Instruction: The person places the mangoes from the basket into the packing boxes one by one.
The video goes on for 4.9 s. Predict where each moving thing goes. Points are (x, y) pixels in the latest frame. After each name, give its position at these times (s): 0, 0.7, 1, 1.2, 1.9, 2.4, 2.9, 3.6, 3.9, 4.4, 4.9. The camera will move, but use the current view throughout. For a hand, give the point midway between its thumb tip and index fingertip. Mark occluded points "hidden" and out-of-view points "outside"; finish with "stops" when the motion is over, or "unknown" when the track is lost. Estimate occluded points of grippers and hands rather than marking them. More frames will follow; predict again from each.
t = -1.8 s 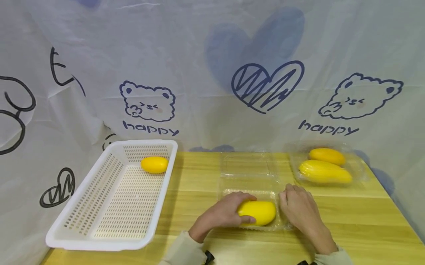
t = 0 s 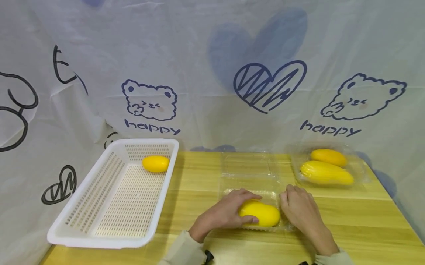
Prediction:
left hand: (257, 205) (248, 187) (240, 178) (223, 164) (184, 140) (169, 141) (166, 153) (165, 165) (164, 166) (165, 173) (161, 169)

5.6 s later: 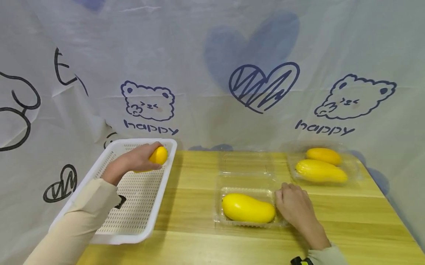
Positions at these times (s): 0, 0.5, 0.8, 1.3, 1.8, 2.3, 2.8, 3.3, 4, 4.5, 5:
small orange-yellow mango: (155, 158) (174, 153) (183, 143) (180, 140) (178, 148) (179, 152) (189, 156) (202, 159) (219, 164) (230, 169) (244, 174)
left hand: (165, 158) (182, 153) (188, 141) (182, 122) (181, 132) (181, 139) (186, 141) (205, 146) (216, 152) (230, 163) (241, 168)

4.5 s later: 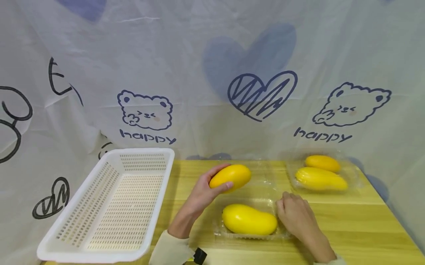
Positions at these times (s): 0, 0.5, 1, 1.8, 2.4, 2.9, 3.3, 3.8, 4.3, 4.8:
small orange-yellow mango: (230, 178) (244, 182) (254, 194) (257, 201) stops
left hand: (230, 171) (241, 176) (251, 187) (251, 192) (241, 185) (219, 169) (216, 172) (218, 173) (218, 171) (218, 163)

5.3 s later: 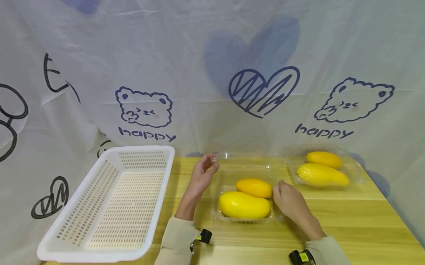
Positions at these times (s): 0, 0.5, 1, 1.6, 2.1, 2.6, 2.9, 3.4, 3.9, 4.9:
large yellow mango: (244, 206) (243, 196) (242, 189) stops
small orange-yellow mango: (254, 188) (253, 179) (251, 174) stops
clear plastic clamshell box: (247, 188) (246, 186) (245, 181) stops
left hand: (217, 159) (219, 170) (211, 177) (212, 180) (210, 181) (211, 182) (211, 183) (211, 184) stops
right hand: (273, 186) (270, 177) (268, 172) (271, 172) (276, 176) (276, 177) (271, 179) (249, 192) (225, 201) (216, 193)

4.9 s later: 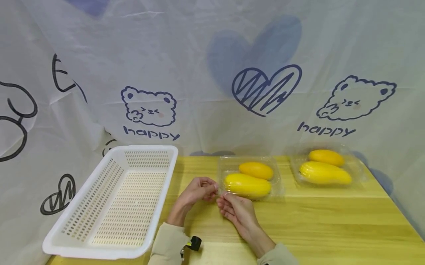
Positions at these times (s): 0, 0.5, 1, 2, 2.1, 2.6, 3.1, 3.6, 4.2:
right hand: (219, 190) (219, 191) (219, 191) (223, 199) (228, 197) (264, 176) (281, 175) (277, 179) (276, 180)

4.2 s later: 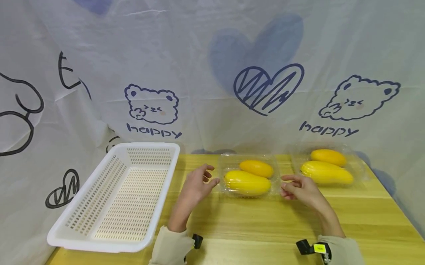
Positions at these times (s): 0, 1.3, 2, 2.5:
left hand: (218, 174) (271, 191) stops

